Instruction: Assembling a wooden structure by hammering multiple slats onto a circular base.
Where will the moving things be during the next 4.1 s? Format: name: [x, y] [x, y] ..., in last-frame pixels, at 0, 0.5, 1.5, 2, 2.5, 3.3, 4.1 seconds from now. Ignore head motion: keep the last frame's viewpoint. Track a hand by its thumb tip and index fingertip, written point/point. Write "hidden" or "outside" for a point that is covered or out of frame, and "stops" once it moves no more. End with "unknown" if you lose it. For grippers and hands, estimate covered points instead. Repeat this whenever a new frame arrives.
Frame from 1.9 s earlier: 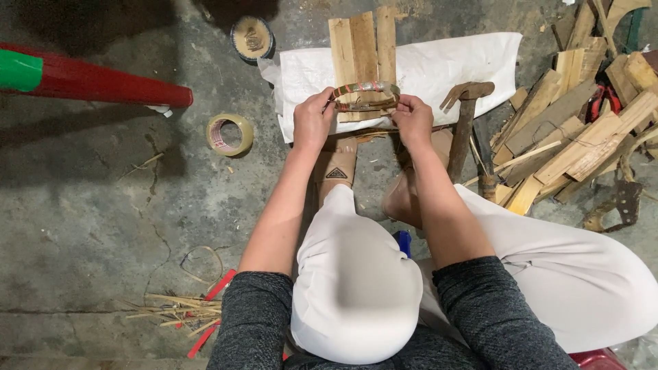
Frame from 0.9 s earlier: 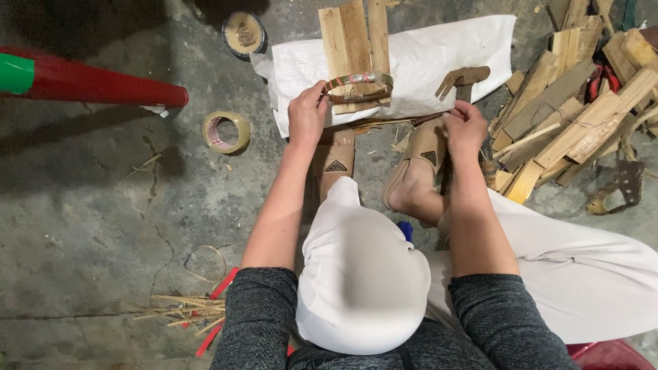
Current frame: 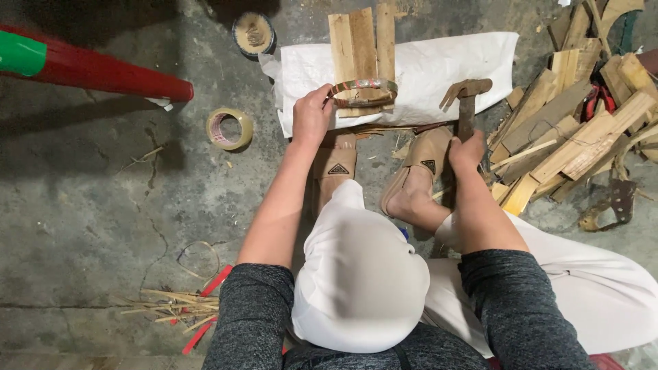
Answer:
rusty claw hammer: [466, 125] [565, 77] [462, 100] [461, 117] stops
right hand: [457, 137]/[476, 131] [524, 78]/[572, 69] [453, 113]/[472, 107] [372, 117]/[374, 114] [366, 100]/[363, 114] [368, 98]/[366, 108] [361, 99]/[360, 110]

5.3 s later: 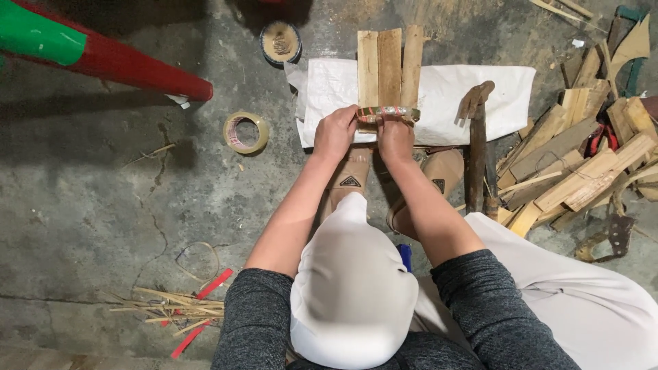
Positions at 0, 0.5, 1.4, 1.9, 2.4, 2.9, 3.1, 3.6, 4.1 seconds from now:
left hand: [355, 121]/[359, 109] [354, 122]/[361, 109] [358, 120]/[361, 117] [358, 121]/[359, 114] [358, 121]/[359, 116] [356, 125]/[358, 122] stops
right hand: [378, 119]/[384, 126] [378, 122]/[385, 128] [382, 122]/[385, 123] [375, 144]/[372, 143] [388, 128]/[384, 129] [380, 122]/[384, 125] [378, 123]/[383, 126] [376, 123]/[382, 126] [376, 126]/[379, 130]

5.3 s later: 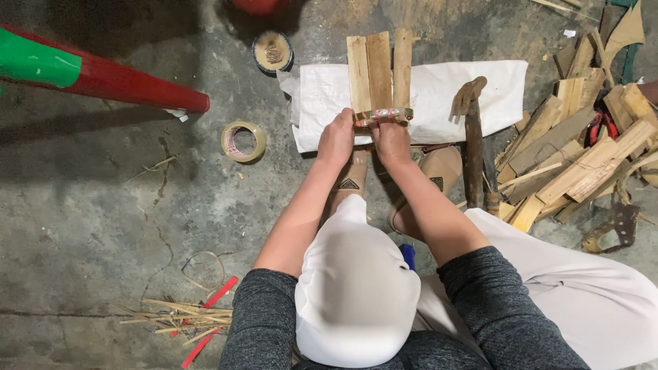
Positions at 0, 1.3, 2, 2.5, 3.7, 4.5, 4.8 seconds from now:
patterned circular hoop: [382, 116] [383, 115] [383, 114] [382, 115] [380, 115] [351, 117] [347, 122]
right hand: [371, 124]/[379, 130] [369, 110]/[370, 109] [371, 107]/[373, 107] [367, 115]/[371, 111] [425, 79]/[425, 80] [287, 51]/[288, 50] [282, 47]/[285, 45]

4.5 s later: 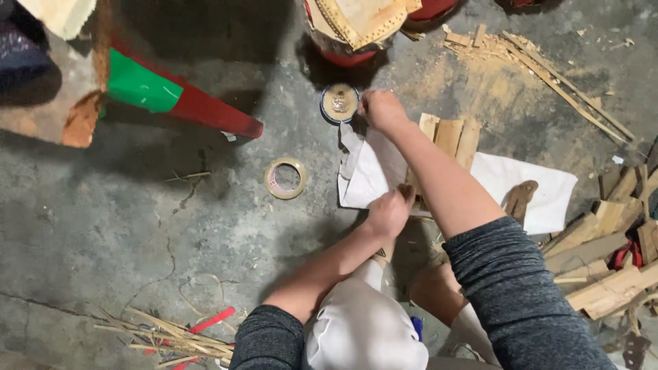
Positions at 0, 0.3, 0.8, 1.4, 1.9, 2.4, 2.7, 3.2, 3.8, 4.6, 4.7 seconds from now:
patterned circular hoop: [413, 195] [407, 199] hidden hidden hidden [445, 202] [454, 203] [448, 203] stops
left hand: [408, 192]/[405, 201] [413, 198]/[406, 210] [410, 200]/[408, 212] [414, 202]/[413, 214] [413, 199]/[412, 210] [421, 199]/[422, 198] [424, 199]/[425, 198] [420, 201]/[422, 200] [416, 201]/[427, 184] [339, 117]/[339, 118] [339, 118]/[337, 118]
right hand: [361, 111]/[363, 110] [356, 105]/[360, 104] [344, 116]/[347, 113] [344, 115]/[343, 114] [344, 105]/[349, 107] [415, 115]/[406, 102] [495, 166]/[494, 157] [459, 195]/[458, 191] [453, 193]/[455, 190] [458, 195]/[461, 194] [457, 195]/[460, 193]

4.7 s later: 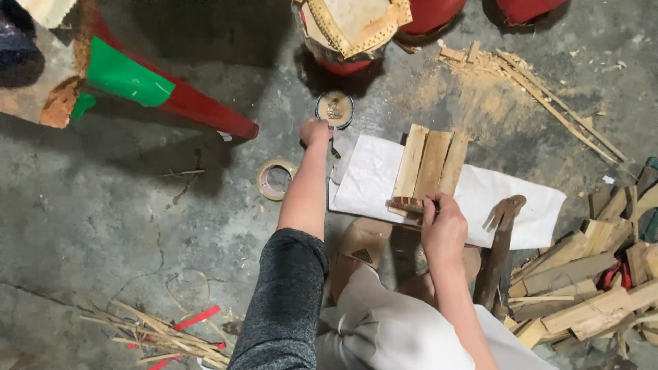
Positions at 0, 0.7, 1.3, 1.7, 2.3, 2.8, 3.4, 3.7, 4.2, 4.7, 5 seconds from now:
patterned circular hoop: [415, 206] [414, 207] [409, 205] [410, 206] [410, 203] [412, 205] [412, 204] [416, 201] [418, 206] [431, 214] [429, 209]
round blue tin of nails: [334, 110] [257, 232] [276, 231] stops
left hand: [326, 122]/[325, 122] [251, 245]/[249, 244] [270, 239]/[252, 234] [296, 196]/[288, 180] [274, 181]/[273, 174] [284, 188]/[281, 180] [351, 200]/[346, 176] [403, 203]/[417, 181] [401, 203]/[416, 191] stops
right hand: [428, 200]/[432, 199] [430, 200]/[432, 197] [427, 196]/[430, 194] [428, 196]/[430, 195] [427, 195]/[430, 194] [428, 195]/[430, 195] [426, 195]/[426, 193] [428, 193]/[428, 191] [432, 196]/[433, 192] [466, 225]/[466, 221] [457, 238]/[457, 235]

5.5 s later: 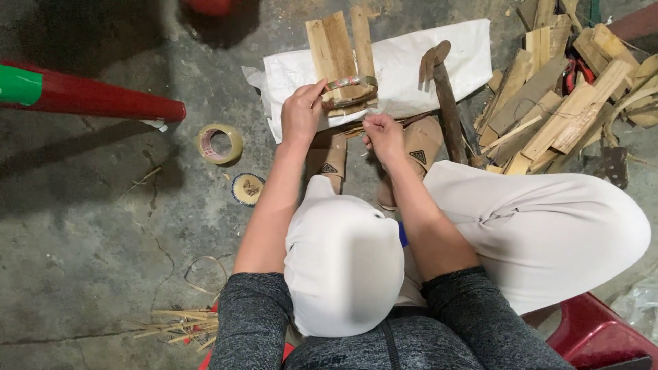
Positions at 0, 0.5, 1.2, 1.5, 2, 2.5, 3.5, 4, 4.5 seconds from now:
right hand: [366, 122]/[367, 119] [361, 124]/[361, 120] [358, 120]/[355, 112] [360, 118]/[360, 114] [350, 109]/[351, 104] [346, 106]/[343, 102] [348, 107]/[350, 107] [356, 106]/[356, 102] [347, 104]/[350, 106]

